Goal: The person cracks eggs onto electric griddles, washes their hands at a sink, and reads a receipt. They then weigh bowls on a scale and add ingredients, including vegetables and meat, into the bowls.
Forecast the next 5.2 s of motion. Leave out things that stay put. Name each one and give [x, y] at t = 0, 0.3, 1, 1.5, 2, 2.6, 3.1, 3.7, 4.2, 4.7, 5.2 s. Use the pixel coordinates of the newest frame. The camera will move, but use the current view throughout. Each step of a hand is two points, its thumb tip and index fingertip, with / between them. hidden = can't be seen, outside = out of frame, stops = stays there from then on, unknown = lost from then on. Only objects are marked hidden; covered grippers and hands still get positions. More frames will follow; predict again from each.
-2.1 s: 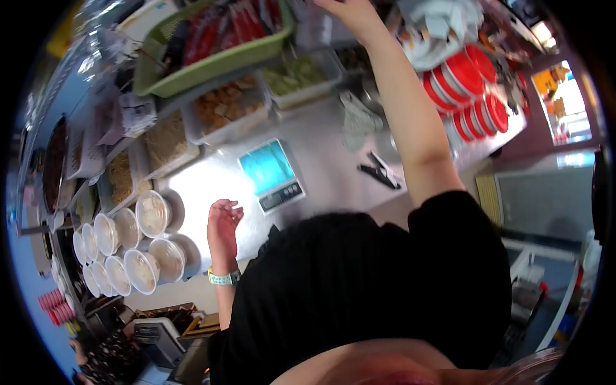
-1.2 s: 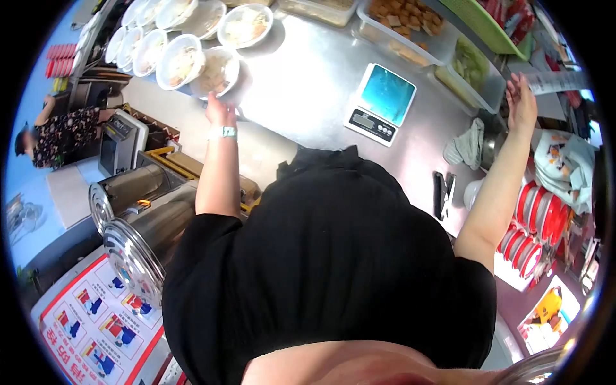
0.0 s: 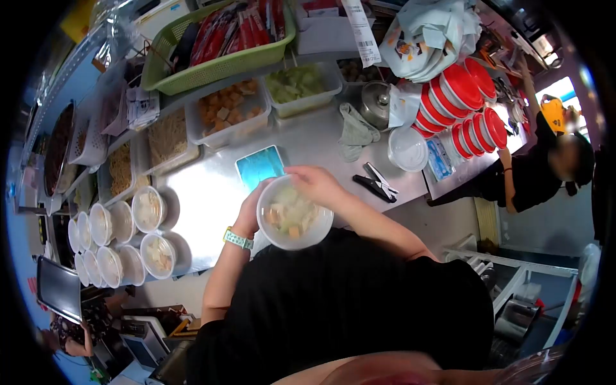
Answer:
lidded white plastic bowl of vegetables: [294, 213] [298, 210] [275, 188] [210, 207] [192, 191] stops
white plastic bowl of vegetables and tofu: [159, 255] [159, 255] hidden hidden hidden [157, 258] [161, 262] [270, 180] [262, 170] stops
clear round plastic lid: [157, 255] [157, 255] hidden hidden hidden [156, 256] [162, 260] [271, 178] [309, 148] [318, 154] [318, 154]
left hand: [263, 182]/[280, 181] [267, 179]/[286, 177] [238, 192]/[243, 178] [200, 220]/[196, 212] [198, 209]/[185, 213] [166, 273]/[171, 269] [172, 278]/[170, 274] [237, 196]/[239, 186] [240, 194]/[238, 191] [234, 214]/[236, 214] [239, 234]/[241, 234]
right hand: [293, 180]/[286, 173] [298, 173]/[298, 167] [296, 161]/[294, 153] [297, 175]/[291, 166] [356, 61]/[354, 43] [314, 84]/[308, 72] [259, 201]/[253, 201] [289, 170]/[291, 156] [329, 163]/[321, 151] [340, 133]/[336, 124] [342, 65]/[341, 55]

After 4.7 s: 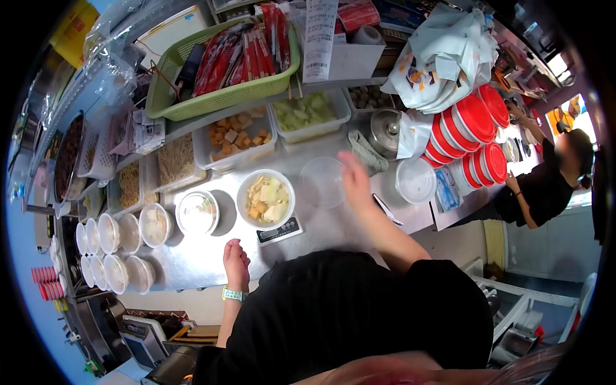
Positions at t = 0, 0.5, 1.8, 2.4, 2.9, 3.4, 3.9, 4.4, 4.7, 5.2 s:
orange fried tofu cube: hidden hidden hidden [230, 158] [261, 216] stops
left hand: [237, 242]/[238, 242] [241, 260]/[243, 260] [236, 276]/[236, 275] [231, 275]/[233, 275] [234, 267]/[235, 267] [239, 264]/[240, 261] [226, 286]/[227, 284] [214, 279]/[216, 277] [222, 275]/[223, 273] [205, 346]/[181, 350]
right hand: [344, 169]/[340, 159] [352, 90]/[352, 79] [243, 133]/[240, 126] [230, 160]/[230, 156] [272, 223]/[269, 220] [308, 183]/[306, 181] [224, 144]/[221, 141] [212, 152]/[209, 146] [253, 179]/[255, 172] [290, 201]/[287, 198]

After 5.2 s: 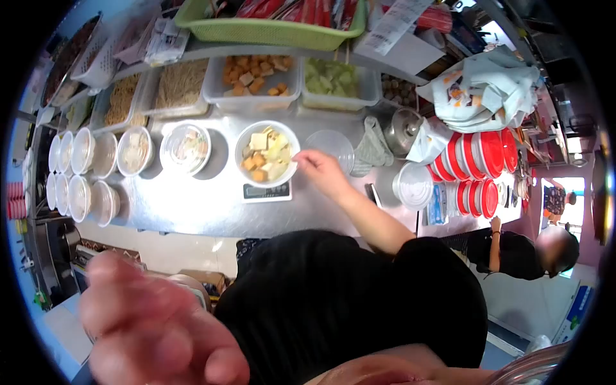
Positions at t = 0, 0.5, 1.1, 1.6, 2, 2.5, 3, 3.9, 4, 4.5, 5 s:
left hand: [216, 345]/[201, 374] [254, 326]/[233, 357] [263, 242]/[269, 240] [215, 245]/[210, 246] [217, 243]/[217, 237] [192, 250]/[193, 246] [96, 222]/[99, 218] [72, 207]/[72, 205] stops
right hand: [299, 163]/[296, 159] [344, 171]/[340, 167] [301, 212]/[296, 206] [298, 225]/[294, 221] [285, 218]/[285, 214] [277, 218]/[280, 217] [79, 161]/[78, 149] [56, 85]/[60, 63] [58, 80]/[59, 62] [59, 59]/[62, 49] [67, 71]/[68, 58]

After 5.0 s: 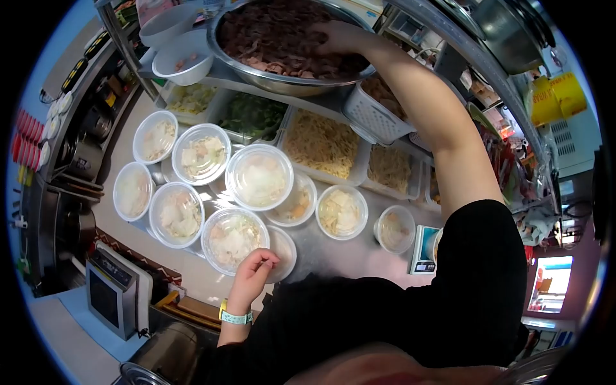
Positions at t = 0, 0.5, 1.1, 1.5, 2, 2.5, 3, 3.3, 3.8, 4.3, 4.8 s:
handful of sliced meat: [316, 40] [383, 94] [456, 182] [455, 245] [441, 245] stops
strip of sliced meat: hidden hidden hidden hidden hidden hidden [453, 240] [465, 238] [464, 249] stops
left hand: [271, 263]/[275, 261] [272, 267]/[277, 266] [305, 282]/[308, 283] [383, 284]/[386, 285] [434, 292]/[437, 291] [434, 281]/[437, 280] [434, 276]/[436, 275] [444, 268]/[445, 267] [464, 247]/[464, 249] stops
right hand: [314, 54]/[308, 32] [323, 13]/[335, 10] [481, 162]/[474, 153] [461, 243]/[462, 237] [449, 256]/[450, 243] [470, 250]/[467, 246] [453, 243]/[455, 236] [466, 243]/[463, 239] [463, 253]/[460, 249] stops

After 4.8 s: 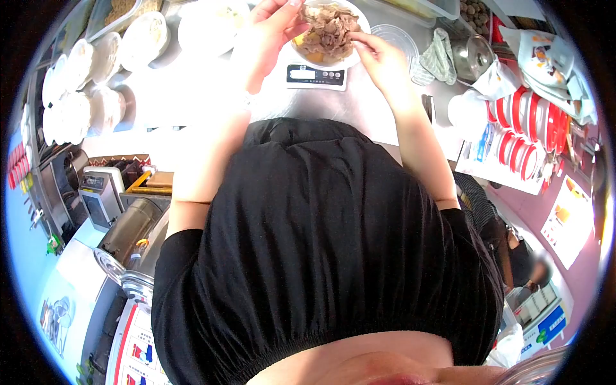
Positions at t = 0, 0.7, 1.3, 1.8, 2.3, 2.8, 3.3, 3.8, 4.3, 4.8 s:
strip of sliced meat: [308, 13] [273, 25] [230, 46] [138, 68] hidden hidden hidden hidden hidden hidden
left hand: outside/[298, 6] [255, 20]/[265, 17] [213, 38]/[221, 33] [123, 57]/[129, 52] unknown
right hand: [358, 46]/[355, 39] [373, 58]/[370, 51] [348, 49]/[350, 39] [353, 53]/[358, 38] [340, 95]/[341, 85] [386, 168]/[391, 158] [455, 213]/[465, 211] [407, 204]/[409, 198] [390, 196]/[388, 193] [399, 196]/[396, 192]

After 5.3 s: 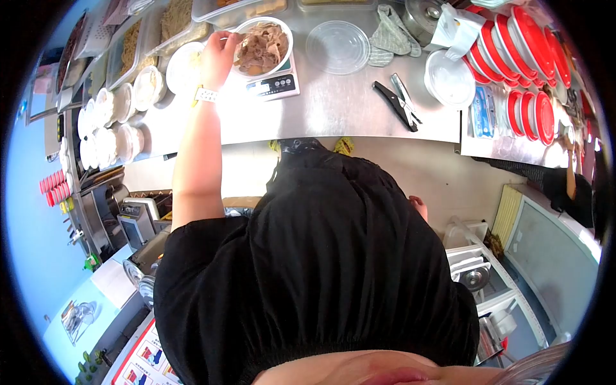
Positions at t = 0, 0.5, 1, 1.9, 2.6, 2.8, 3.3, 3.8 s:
left hand: [237, 36]/[234, 38] [257, 52]/[255, 42] [261, 46]/[257, 41] [267, 48]/[268, 40] [244, 44]/[246, 44] [243, 59]/[243, 54] [249, 62]/[254, 57] [228, 63]/[232, 55]
right hand: [412, 199]/[408, 197] [407, 202]/[403, 199] [408, 200]/[404, 197] [412, 199]/[407, 198] [411, 199]/[407, 196] [409, 201]/[404, 199] [412, 199]/[408, 196] [358, 113]/[357, 108]

